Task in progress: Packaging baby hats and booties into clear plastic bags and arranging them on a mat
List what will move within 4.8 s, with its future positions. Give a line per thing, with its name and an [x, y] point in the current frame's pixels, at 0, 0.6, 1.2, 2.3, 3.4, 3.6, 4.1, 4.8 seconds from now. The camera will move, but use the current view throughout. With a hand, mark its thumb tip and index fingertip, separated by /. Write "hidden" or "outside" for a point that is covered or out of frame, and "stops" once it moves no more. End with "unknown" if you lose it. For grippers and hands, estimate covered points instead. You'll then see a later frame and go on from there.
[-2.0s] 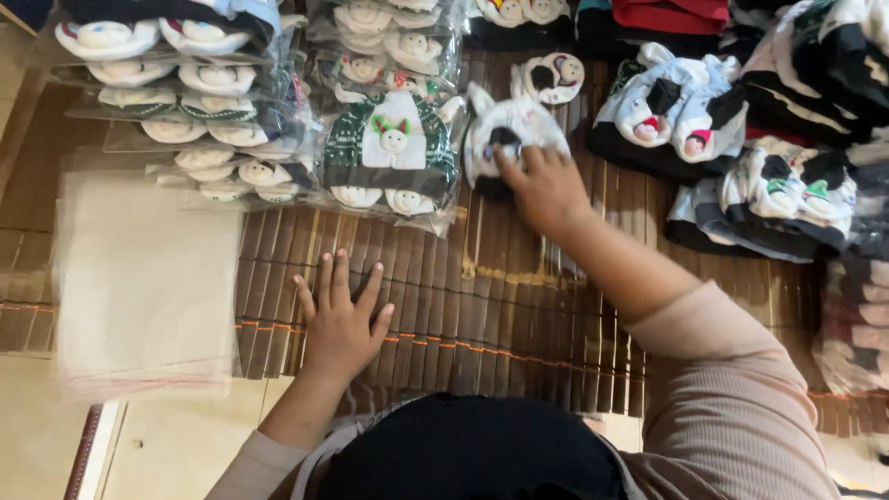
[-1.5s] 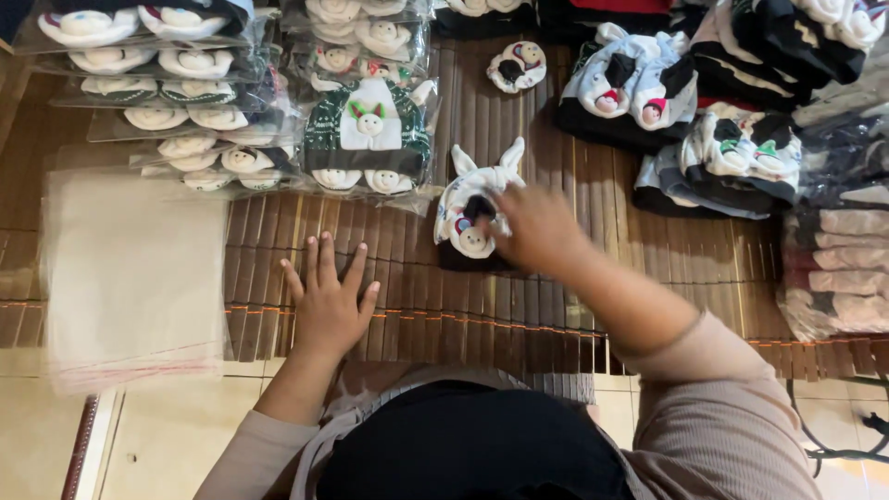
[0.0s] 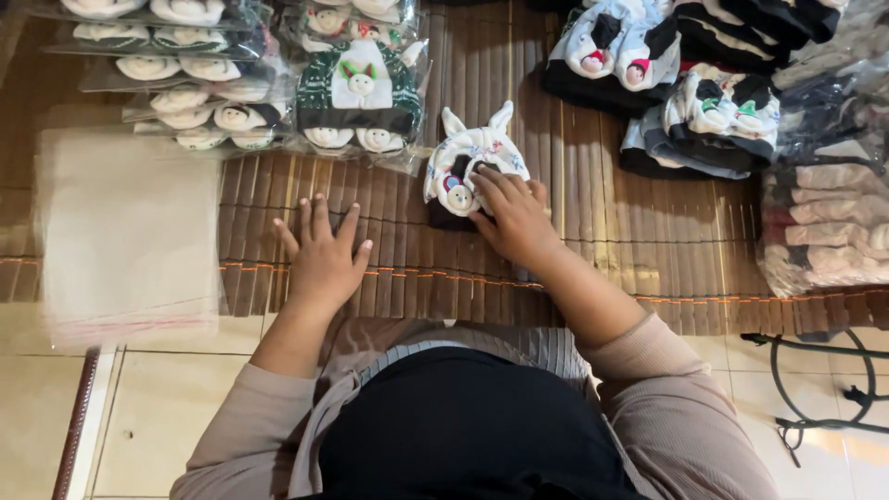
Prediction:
white printed baby hat with ears and black brim: [476, 169] [476, 169] [476, 169] [476, 169] [476, 169] [476, 169] [476, 169] [506, 191]
white baby bootie with mouse face: [453, 185] [463, 173] [437, 173] [423, 202] [415, 208] stops
white baby bootie with mouse face: [497, 175] [510, 173] [557, 165] [585, 215] [577, 202] [576, 198] [524, 204] [581, 196]
left hand: [368, 246]/[357, 208] [465, 203]/[468, 177] [435, 186]/[428, 166] [424, 235]/[419, 215] [475, 234]/[474, 207] [476, 227]/[473, 209] [473, 223]/[469, 223] [505, 207]/[502, 206]
right hand: [477, 215]/[473, 173] [516, 189]/[512, 172] [586, 163]/[570, 164] [515, 260]/[514, 222] [573, 233]/[568, 208] [588, 220]/[588, 204] [523, 237]/[521, 213] [577, 216]/[582, 211]

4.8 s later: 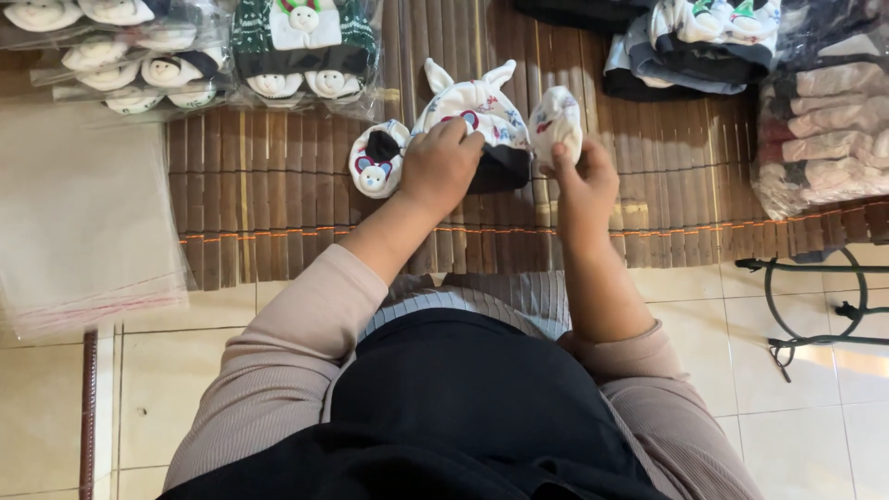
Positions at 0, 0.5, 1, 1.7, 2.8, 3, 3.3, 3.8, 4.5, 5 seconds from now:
white baby bootie with mouse face: [376, 160] [376, 160] [376, 160] [376, 160] [383, 143] [382, 141] [384, 148] [514, 144] [465, 159] [457, 167]
white baby bootie with mouse face: [556, 126] [494, 170] [498, 165] [515, 161] [497, 174] stops
left hand: [478, 148]/[474, 147] [478, 140]/[477, 131] [491, 133]/[478, 144] [474, 150]/[475, 148] [477, 178]/[477, 159] [478, 175]/[477, 158] [459, 197]/[453, 197] [458, 150]/[448, 145] [461, 146]/[453, 144] [442, 149]/[437, 140]
right hand: [555, 150]/[561, 145] [485, 196]/[473, 178] [477, 200]/[469, 188] [514, 163]/[509, 159] [358, 184]/[355, 144] [363, 163]/[357, 145] [395, 160]/[373, 126] [507, 176]/[521, 147] [458, 188]/[452, 166] [452, 163]/[445, 154]

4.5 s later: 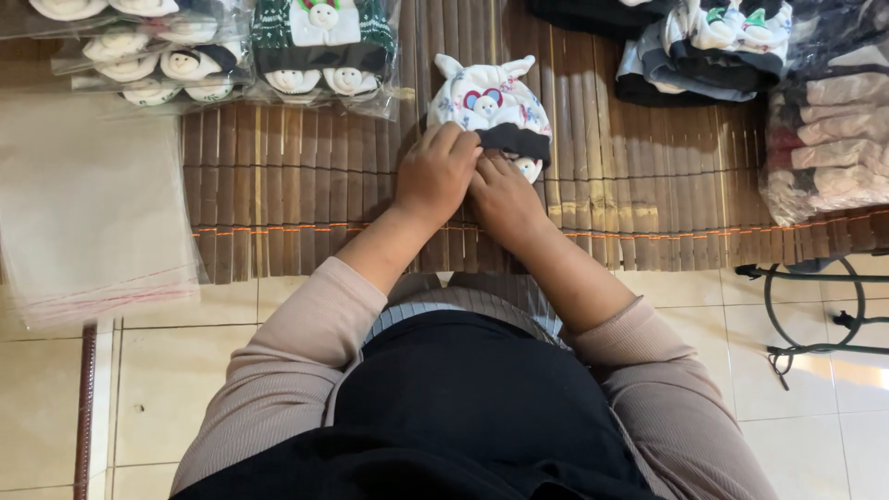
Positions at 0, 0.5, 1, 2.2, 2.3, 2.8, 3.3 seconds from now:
white baby bootie with mouse face: [479, 158] [472, 166] [464, 173] [460, 168] stops
left hand: [477, 145]/[469, 142] [458, 147]/[453, 138] [450, 165]/[455, 150] [451, 172]/[452, 157] [437, 169]/[441, 151] [452, 182]/[436, 148] [465, 162]/[460, 163]
right hand: [471, 187]/[466, 164] [468, 161]/[462, 152] [478, 184]/[478, 171] [515, 178]/[524, 160] [529, 167]/[537, 150] [534, 172]/[541, 148] [531, 166]/[538, 168]

